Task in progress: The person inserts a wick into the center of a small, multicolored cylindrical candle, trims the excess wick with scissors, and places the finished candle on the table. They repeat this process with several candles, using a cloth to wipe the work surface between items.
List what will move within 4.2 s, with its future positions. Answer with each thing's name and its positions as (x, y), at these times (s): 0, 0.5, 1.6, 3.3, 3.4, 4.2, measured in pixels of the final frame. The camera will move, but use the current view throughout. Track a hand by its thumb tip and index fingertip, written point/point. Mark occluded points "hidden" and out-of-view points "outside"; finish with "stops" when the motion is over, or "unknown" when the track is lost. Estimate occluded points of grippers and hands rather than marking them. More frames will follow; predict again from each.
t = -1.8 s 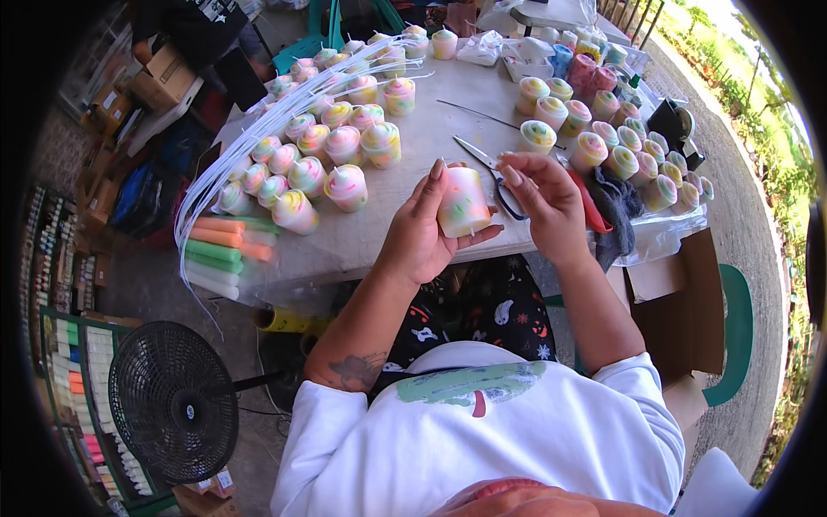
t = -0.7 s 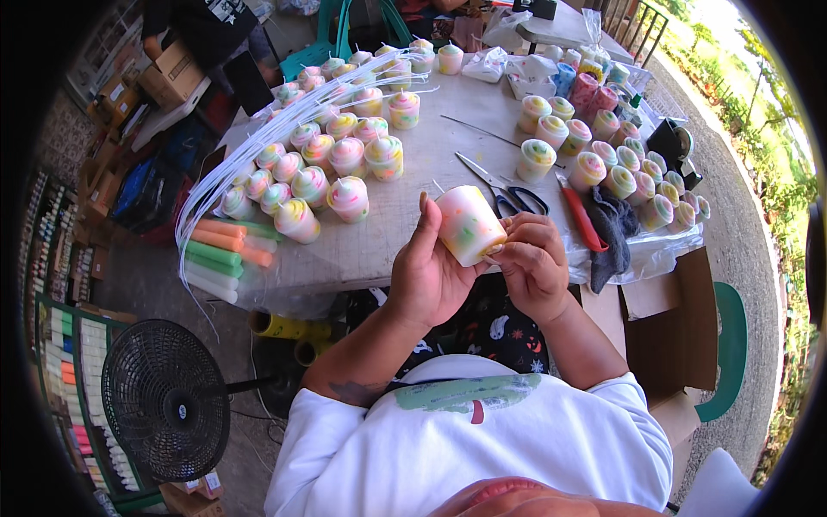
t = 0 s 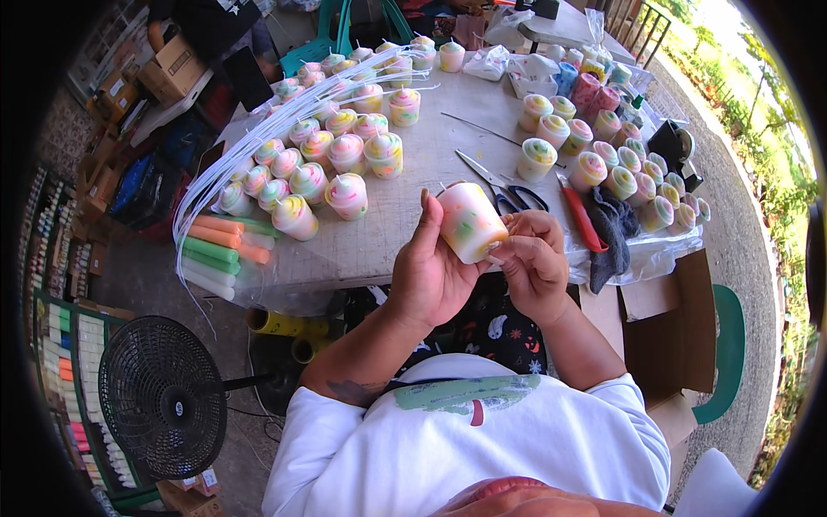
multicolored swirl candle: (470, 222) (454, 213) (465, 227) (465, 229) (465, 230) (450, 223)
left hand: (421, 193)/(475, 196) (405, 202)/(434, 177) (417, 219)/(439, 177) (417, 208)/(461, 203) (417, 208)/(461, 202) (404, 219)/(422, 180)
right hand: (488, 254)/(492, 250) (510, 252)/(499, 243) (502, 259)/(501, 255) (495, 265)/(495, 252) (495, 265)/(495, 252) (497, 250)/(473, 255)

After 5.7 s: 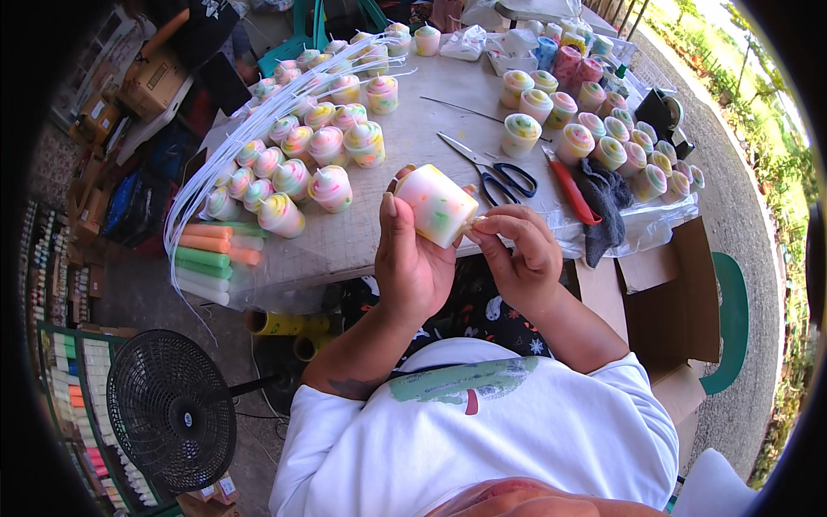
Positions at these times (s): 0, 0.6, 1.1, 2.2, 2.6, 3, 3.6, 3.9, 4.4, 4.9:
multicolored swirl candle: (435, 206) (442, 210) (447, 214) (453, 213) (458, 214) (461, 216) (415, 219) (409, 205) (428, 179) (439, 178)
black-handled scissors: (488, 172) (488, 172) (488, 172) (488, 172) (488, 172) (488, 172) (492, 169) (492, 169) (630, 247) (596, 228)
left hand: (381, 201)/(421, 171) (381, 206)/(425, 172) (378, 208)/(436, 176) (388, 201)/(451, 182) (395, 202)/(457, 184) (403, 203)/(455, 186) (379, 210)/(397, 188) (365, 182)/(409, 180) (381, 155)/(424, 158) (386, 155)/(425, 158)
right hand: (474, 232)/(481, 223) (479, 245)/(479, 233) (484, 257)/(480, 239) (487, 244)/(490, 237) (488, 239)/(486, 238) (484, 243)/(490, 240) (511, 193)/(518, 182) (506, 188)/(511, 179) (531, 231)/(561, 199) (506, 220)/(515, 195)

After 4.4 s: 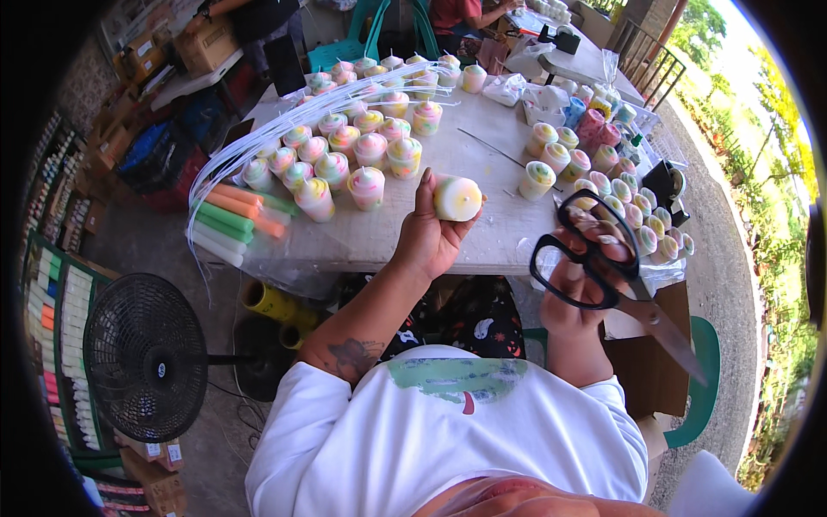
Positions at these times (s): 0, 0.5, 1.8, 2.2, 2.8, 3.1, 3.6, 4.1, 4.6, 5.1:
multicolored swirl candle: (456, 199) (465, 201) (432, 201) (391, 221) (353, 197) (354, 191) stops
black-handled scissors: (612, 278) (587, 261) (562, 219) (507, 210) (511, 200) (515, 203) (465, 156) (447, 150) (474, 141) (527, 231)
left hand: (423, 169)/(455, 181) (428, 170)/(457, 181) (454, 227)/(433, 179) (399, 240)/(379, 205) (369, 214)/(341, 179) (375, 209)/(348, 177) (391, 231)/(377, 208) (392, 231)/(378, 209) (393, 231)/(379, 207) (451, 197)/(447, 172)
right hand: (536, 253)/(564, 229) (518, 242)/(529, 221) (535, 246)/(542, 225) (520, 232)/(525, 213) (520, 223)/(528, 206) (529, 225)/(526, 204) (458, 182)/(473, 153) (438, 178)/(457, 150) (459, 168)/(483, 145) (535, 249)/(541, 225)

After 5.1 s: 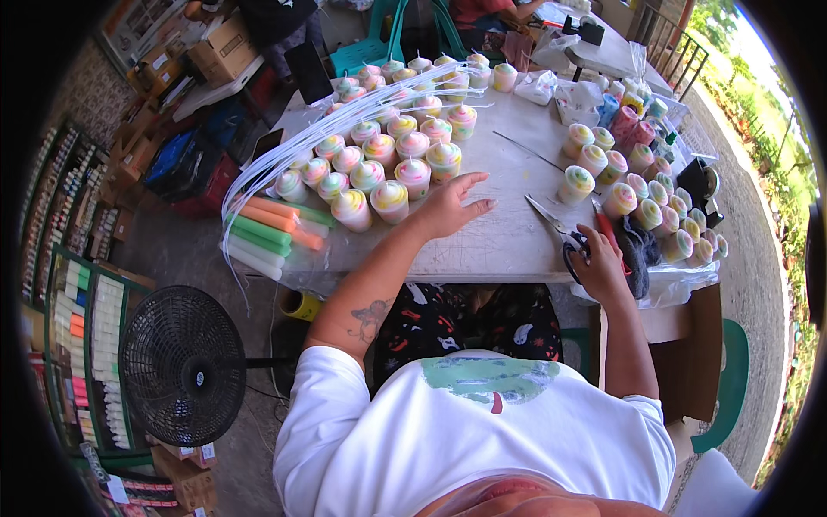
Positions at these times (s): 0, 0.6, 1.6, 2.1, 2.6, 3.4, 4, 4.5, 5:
black-handled scissors: (566, 237) (558, 222) (561, 224) (609, 194) (459, 164) (466, 169) stops
red utility knife: (609, 233) (609, 233) (609, 233) (609, 233) (609, 233) (467, 180) (478, 185) stops
dark gray cloth: (638, 252) (638, 252) (638, 252) (638, 252) (641, 246) (640, 259) (607, 216) (567, 212) (544, 179)
multicolored swirl candle: (575, 185) (575, 185) (575, 185) (575, 185) (575, 185) (575, 185) (578, 181) (463, 181) (488, 201)
left hand: (490, 204)/(484, 177) (482, 165)/(454, 133) (362, 172)/(350, 139) (552, 212)/(546, 190) (463, 193)/(434, 181) (448, 192)/(449, 183) (579, 202)/(575, 164) (474, 195)/(457, 156) (497, 220)/(481, 175)
right hand: (573, 254)/(579, 229) (563, 239)/(567, 226) (558, 262)/(570, 251) (607, 245)/(609, 242) (604, 249)/(621, 236) (525, 235)/(536, 205) (583, 244)/(595, 220) (548, 238)/(542, 225) (524, 205)/(521, 189)

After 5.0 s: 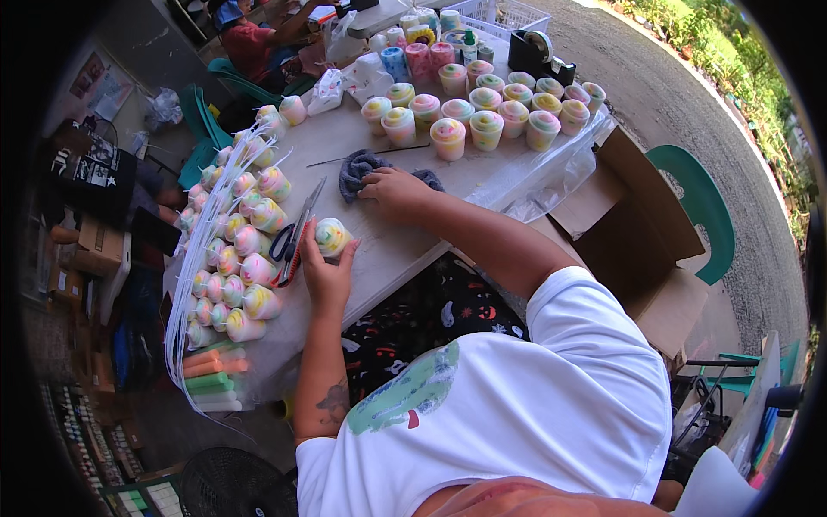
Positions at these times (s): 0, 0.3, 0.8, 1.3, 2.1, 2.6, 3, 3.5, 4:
dark gray cloth: (372, 174) (468, 176) (504, 172) (489, 228) (539, 159) (443, 187) stops
small bottle with green cap: (468, 48) (468, 48) (468, 48) (468, 48) (468, 48) (468, 48) (492, 29) (420, 240) (419, 225)
clear plastic bag: (545, 181) (545, 181) (529, 196) (541, 194) stops
left hand: (354, 244)/(313, 221) (363, 244)/(323, 229) (515, 258)/(512, 235) (437, 142)/(449, 129) (420, 204)/(386, 173) (426, 226)/(399, 180) (431, 224)/(403, 179) (371, 202)/(401, 198) (378, 203)/(396, 206)
right hand: (373, 209)/(363, 197) (478, 202)/(474, 192) (507, 207)/(511, 196) (478, 178)/(482, 180) (482, 182)/(483, 172) (432, 84)/(435, 77) (483, 26)/(495, 28) (415, 253)/(401, 223) (410, 249)/(399, 217)

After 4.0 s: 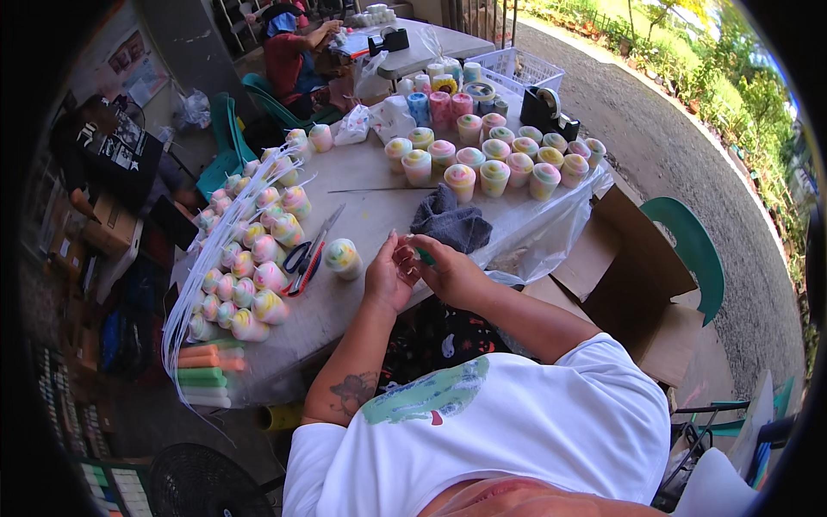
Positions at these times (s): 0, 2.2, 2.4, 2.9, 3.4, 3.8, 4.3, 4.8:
left hand: (389, 232)/(405, 238) (445, 282)/(415, 230) (367, 279)/(329, 245) (264, 325)/(321, 272) (422, 380)/(426, 352) (329, 381)/(321, 375) (370, 365)/(363, 348) (346, 384)/(328, 367)
right hand: (414, 277)/(408, 246) (409, 260)/(383, 248) (347, 312)/(338, 295) (347, 385)/(301, 364) (411, 301)/(377, 319) (473, 307)/(479, 292) (424, 334)/(416, 319) (445, 316)/(436, 301)

